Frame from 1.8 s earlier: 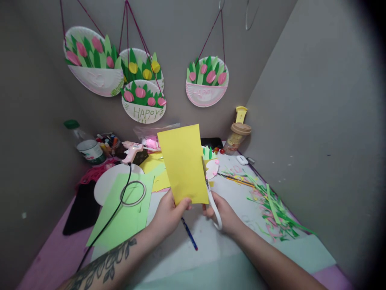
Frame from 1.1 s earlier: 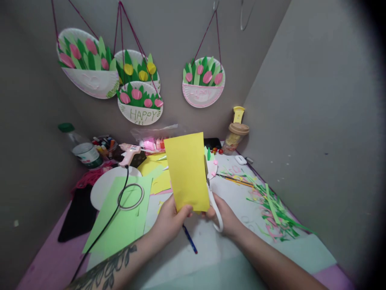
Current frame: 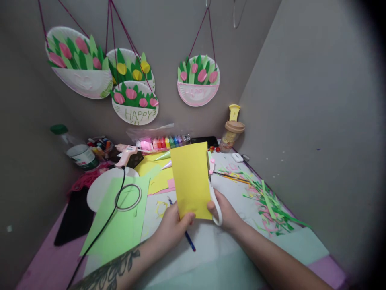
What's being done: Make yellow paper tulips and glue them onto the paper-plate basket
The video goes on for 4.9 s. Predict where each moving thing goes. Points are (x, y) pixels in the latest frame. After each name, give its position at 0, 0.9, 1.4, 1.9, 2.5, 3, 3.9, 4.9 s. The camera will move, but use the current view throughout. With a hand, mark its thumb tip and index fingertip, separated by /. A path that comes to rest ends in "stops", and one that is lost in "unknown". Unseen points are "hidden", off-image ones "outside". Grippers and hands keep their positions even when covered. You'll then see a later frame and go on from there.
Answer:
yellow paper sheet: (192, 180) (198, 188) (153, 149) (125, 137) (119, 133) (129, 135) (112, 124) (107, 126)
white-handled scissors: (213, 193) (218, 189) (246, 173) (196, 221) (185, 253) (193, 240) stops
blue pencil: (188, 238) (188, 238) (188, 238) (188, 238) (188, 238) (188, 238) (183, 194) (191, 231)
yellow paper offcut strip: hidden hidden (192, 199) (192, 199) (192, 199) (211, 185) (218, 202) (218, 202)
small yellow paper scraps: (161, 209) (161, 209) (161, 209) (161, 209) (161, 209) (161, 209) (161, 209) (173, 218)
left hand: (193, 213)/(192, 213) (195, 219)/(196, 219) (172, 187)/(169, 184) (150, 172)/(149, 166) (149, 171)/(149, 166) (153, 174)/(154, 170) (143, 171)/(145, 166) (141, 170)/(142, 164)
right hand: (210, 204)/(197, 189) (216, 196)/(203, 184) (228, 186)/(226, 179) (210, 223)/(204, 215) (202, 235)/(194, 232) (213, 207)/(202, 197) (182, 197)/(184, 197) (201, 220)/(181, 214)

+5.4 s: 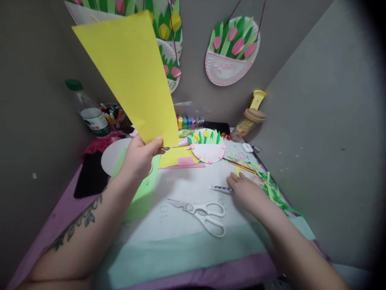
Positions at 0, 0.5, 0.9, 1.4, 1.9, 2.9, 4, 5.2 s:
yellow paper sheet: (134, 79) (120, 71) (120, 71) (119, 70) (124, 72) (192, 149) (176, 163) (181, 176)
white-handled scissors: (197, 210) (197, 210) (197, 210) (197, 210) (197, 210) (196, 211) (235, 175) (236, 176)
blue pencil: (222, 188) (192, 192) (172, 195) (215, 185) (221, 190) (204, 211) (238, 157) (223, 178)
small yellow paper scraps: (209, 185) (231, 180) (231, 180) (231, 180) (231, 180) (231, 180) hidden hidden
left hand: (165, 139)/(164, 137) (160, 137)/(159, 130) (159, 136)/(157, 129) (159, 136)/(158, 129) (163, 137)/(160, 129) (169, 149)/(167, 141) (158, 157)/(155, 150) (174, 183)/(178, 178)
right hand: (235, 188)/(222, 178) (207, 193)/(190, 177) (185, 192)/(171, 176) (227, 187)/(221, 173) (229, 195)/(218, 180) (211, 222)/(212, 212) (240, 166)/(234, 153) (210, 171)/(206, 173)

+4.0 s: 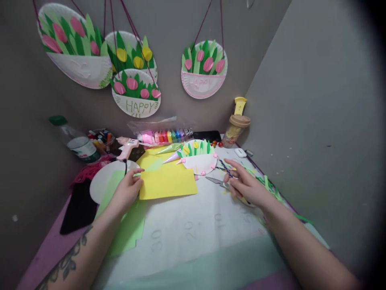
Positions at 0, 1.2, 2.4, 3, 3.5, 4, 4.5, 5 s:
yellow paper sheet: (167, 181) (174, 194) (170, 196) stops
blue pencil: (226, 168) (215, 194) (223, 197) (222, 197) (222, 197) (222, 197) (223, 195) (225, 194)
left hand: (146, 179)/(144, 171) (165, 204)/(170, 197) (184, 215)/(190, 207) unknown
right hand: (231, 177)/(223, 163) (202, 185)/(199, 188) (202, 196)/(200, 196) (202, 196)/(201, 198) (203, 198)/(202, 200) (203, 199)/(202, 202) (204, 201)/(204, 203) (207, 200)/(207, 202)

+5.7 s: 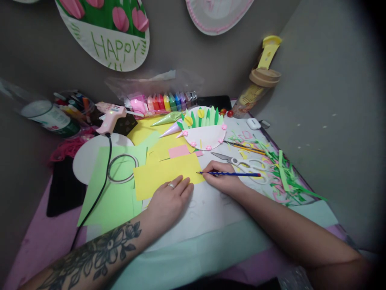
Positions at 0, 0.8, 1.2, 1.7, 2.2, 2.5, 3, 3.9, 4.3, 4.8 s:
right hand: (207, 174)/(205, 176) (208, 173)/(207, 175) (209, 172)/(209, 175) (212, 174)/(212, 176) (214, 176)/(214, 179) (214, 178)/(214, 180) (212, 180)/(212, 182) (207, 175)/(205, 177) (207, 177)/(205, 179) (208, 179)/(206, 182)

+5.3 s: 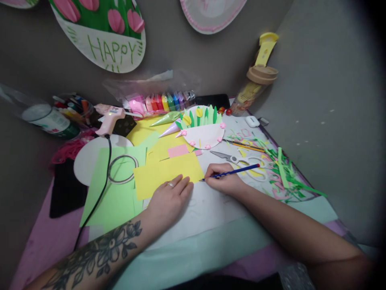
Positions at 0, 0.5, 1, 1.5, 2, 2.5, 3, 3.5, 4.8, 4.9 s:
right hand: (209, 179)/(208, 181) (213, 177)/(213, 179) (213, 173)/(211, 174) (213, 173)/(211, 175) (213, 176)/(212, 179) (210, 173)/(209, 175) stops

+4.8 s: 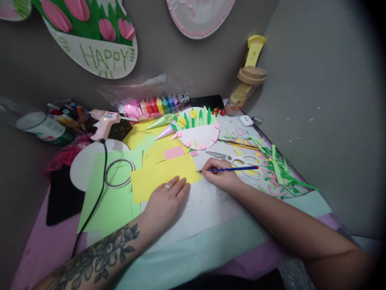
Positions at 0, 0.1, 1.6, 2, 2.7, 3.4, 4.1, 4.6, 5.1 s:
yellow paper sheet: (165, 176) (165, 176) (165, 176) (165, 176) (167, 182) (155, 170) (140, 158) (159, 167) (162, 166)
white-handled scissors: (233, 160) (233, 160) (233, 160) (233, 160) (233, 160) (234, 160) (218, 173) (215, 172) (215, 171)
blue pencil: (228, 169) (225, 170) (229, 168) (241, 167) (214, 191) stops
left hand: (179, 194)/(187, 186) (180, 194)/(187, 186) (179, 194)/(187, 186) (180, 196)/(187, 186) (164, 172)/(160, 171) (145, 160)/(142, 165) (116, 144)/(115, 151) (147, 151)/(142, 158) (147, 149)/(143, 157)
right hand: (206, 172)/(205, 174) (204, 173)/(202, 174) (208, 174)/(208, 176) (215, 158)/(214, 157) (219, 171)/(206, 167) (250, 166)/(247, 165) (228, 198)/(223, 186) (221, 199)/(220, 184) (221, 197)/(220, 183)

